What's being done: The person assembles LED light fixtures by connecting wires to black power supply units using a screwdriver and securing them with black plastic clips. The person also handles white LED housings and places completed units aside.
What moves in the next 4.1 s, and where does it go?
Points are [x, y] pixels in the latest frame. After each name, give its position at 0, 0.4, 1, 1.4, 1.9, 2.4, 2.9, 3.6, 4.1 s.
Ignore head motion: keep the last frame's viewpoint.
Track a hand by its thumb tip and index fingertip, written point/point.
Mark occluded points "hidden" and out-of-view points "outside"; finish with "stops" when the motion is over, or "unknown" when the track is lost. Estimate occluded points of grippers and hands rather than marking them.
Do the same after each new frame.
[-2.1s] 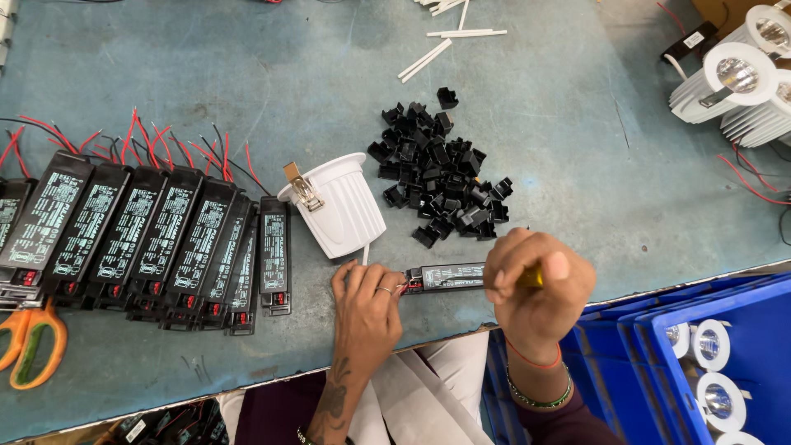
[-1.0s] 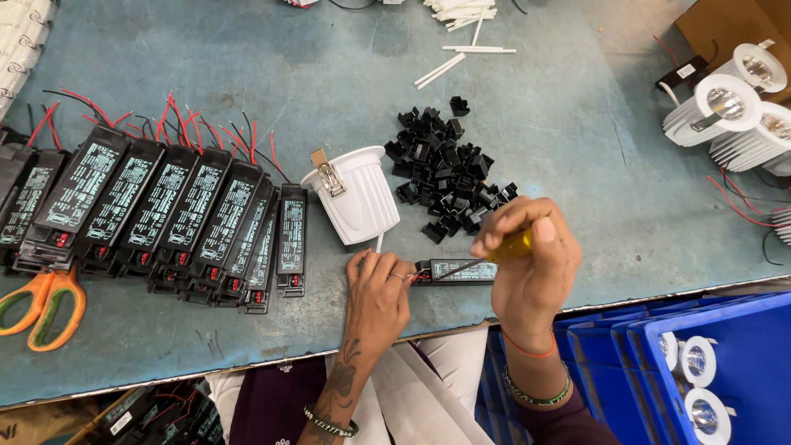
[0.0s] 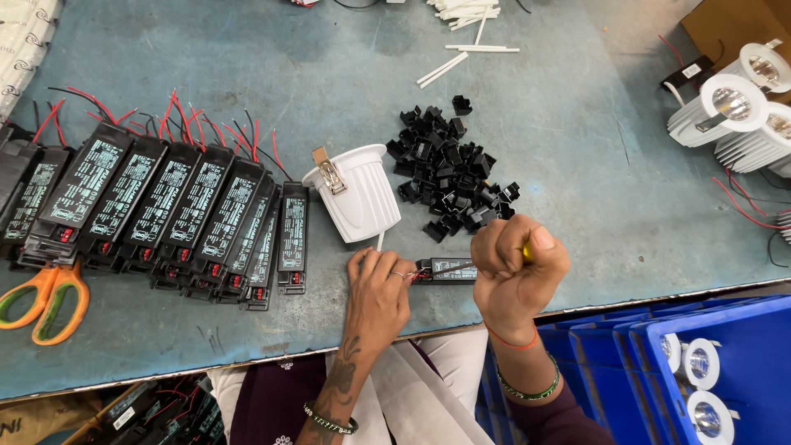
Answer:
yellow-handled screwdriver: [525, 252] [519, 252] [513, 263] [511, 277] [454, 285] [454, 276] [465, 274] stops
black power supply unit: [457, 269] [454, 268] [449, 265] [449, 270] [474, 274] [472, 271] [455, 265] stops
right hand: [546, 234]/[518, 267] [536, 234]/[512, 267] [534, 245]/[508, 275] [533, 266]/[505, 291] [425, 275]/[427, 265] [438, 269]/[438, 263] [432, 279]/[445, 254] [435, 280]/[450, 259] [433, 284]/[444, 261]

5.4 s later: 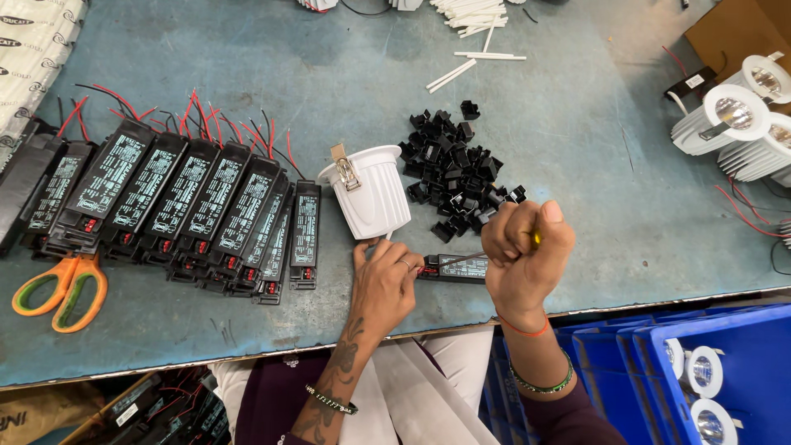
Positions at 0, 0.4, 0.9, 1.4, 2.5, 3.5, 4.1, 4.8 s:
yellow-handled screwdriver: [480, 255] [479, 254] [475, 257] [464, 264] [571, 206] stops
left hand: [415, 270]/[419, 266] [415, 270]/[419, 266] [414, 271]/[419, 267] [420, 271]/[422, 270] [404, 264]/[405, 258] [417, 273]/[423, 262] [431, 283]/[430, 253] [406, 277]/[426, 257]
right hand: [557, 209]/[529, 251] [554, 207]/[529, 250] [545, 211]/[520, 253] [542, 231]/[512, 269] [493, 230]/[495, 210] [509, 227]/[517, 205] [441, 271]/[436, 256] [442, 268]/[437, 241]

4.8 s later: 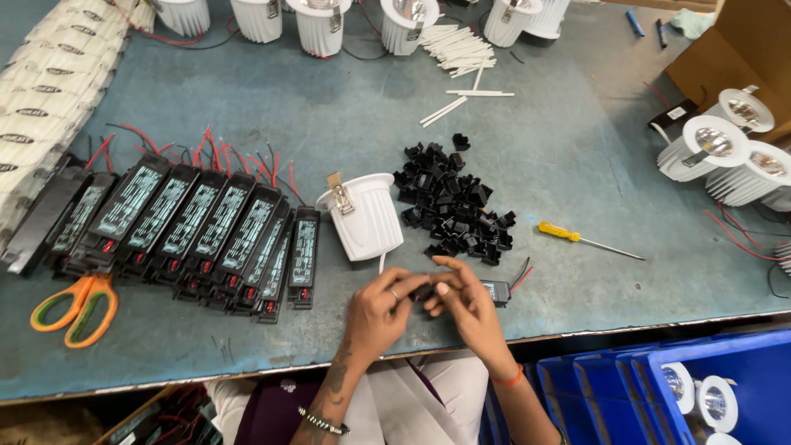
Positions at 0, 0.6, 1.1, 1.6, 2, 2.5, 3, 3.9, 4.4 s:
black plastic clip: [423, 292] [302, 309] [286, 300] [281, 300] [274, 292] [268, 295] [271, 300] [272, 287] [277, 285]
left hand: [407, 294]/[425, 274] [312, 313]/[306, 300] [290, 304]/[286, 296] [290, 304]/[292, 296] [278, 302]/[282, 297] [273, 304]/[281, 295] [276, 309]/[282, 299] [278, 294]/[283, 286] [283, 294]/[287, 283]
right hand: [441, 285]/[436, 260] [382, 359]/[373, 346] [371, 327]/[369, 303] [354, 325]/[352, 302] [322, 278]/[316, 276] [330, 264]/[323, 280] [335, 266]/[323, 280] [329, 271]/[314, 273] [333, 263]/[316, 268]

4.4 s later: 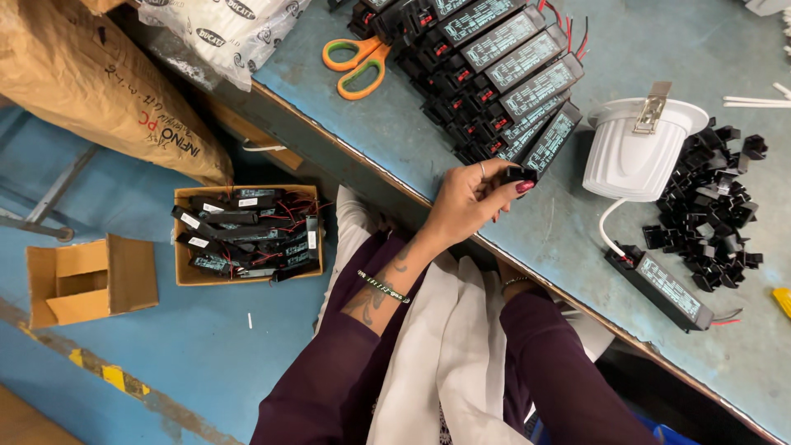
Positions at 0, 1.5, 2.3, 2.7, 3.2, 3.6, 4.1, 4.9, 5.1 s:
black plastic clip: [520, 176] [511, 180] [508, 193] [512, 190] [517, 188] [517, 187] [522, 184] [508, 188] [507, 189]
left hand: [522, 187]/[525, 181] [516, 189]/[518, 184] [511, 202]/[514, 193] [514, 198]/[516, 190] [519, 199]/[522, 188] [520, 199]/[522, 187] [526, 193]/[523, 191] [515, 196]/[513, 194] [513, 197]/[510, 196]
right hand: [528, 194]/[509, 188] [458, 269]/[457, 263] [488, 224]/[496, 203] [489, 226]/[496, 206] [487, 227]/[493, 210] [483, 230]/[488, 217] [480, 263]/[482, 254] [484, 277]/[487, 270] [482, 277]/[484, 272]

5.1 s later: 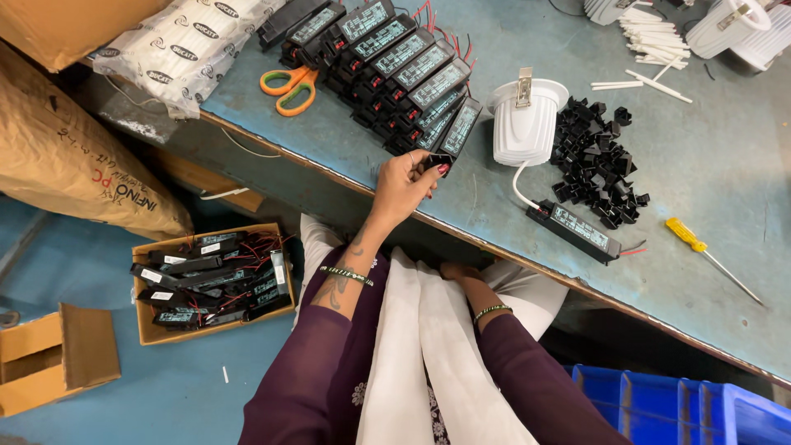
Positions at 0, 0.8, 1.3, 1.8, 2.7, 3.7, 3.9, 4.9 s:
black plastic clip: [438, 162] [446, 174] [445, 174] [439, 174] [431, 166] [471, 187] [526, 205] [571, 199]
left hand: [443, 167]/[442, 168] [447, 183]/[451, 177] [448, 180]/[450, 182] [444, 180]/[443, 184] [435, 172]/[437, 170] [471, 195]/[481, 181] [522, 213]/[528, 201] [572, 214]/[580, 189]
right hand: [440, 265]/[441, 262] [429, 239]/[429, 226] [424, 246]/[424, 231] [429, 261]/[424, 227] [353, 292]/[350, 275] [470, 264]/[471, 243] [534, 222]/[545, 199] [584, 222]/[611, 194]

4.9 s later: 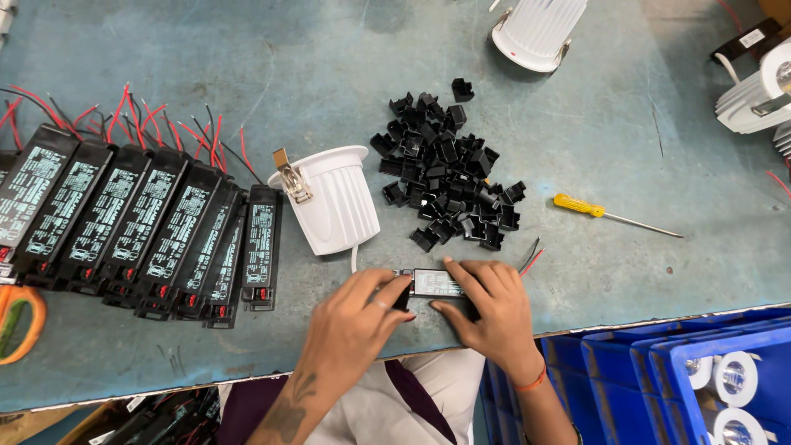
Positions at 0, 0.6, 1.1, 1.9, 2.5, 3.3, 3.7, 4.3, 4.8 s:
black power supply unit: [450, 284] [446, 289] [445, 297] [469, 288] [454, 291] [453, 298] [456, 310] [525, 330] [515, 336]
white ribbed LED housing: [329, 200] [329, 200] [329, 200] [329, 200] [329, 200] [329, 200] [329, 200] [352, 207] [393, 251]
black plastic clip: [400, 297] [409, 278] [414, 284] [419, 285] [414, 288] [411, 294] [423, 303] [441, 313] hidden
left hand: [410, 316]/[405, 278] [418, 296]/[412, 264] [415, 307]/[416, 275] [437, 299]/[432, 273] [431, 310]/[429, 273] [401, 288]/[397, 263] [356, 267]/[350, 266] [353, 186]/[323, 163] [409, 304]/[409, 286]
right hand: [434, 301]/[446, 256] [438, 298]/[449, 257] [442, 302]/[451, 258] [458, 292]/[461, 294] [450, 301]/[459, 273] [442, 315]/[457, 274] [409, 329]/[429, 273] [425, 330]/[443, 295] [421, 318]/[470, 254]

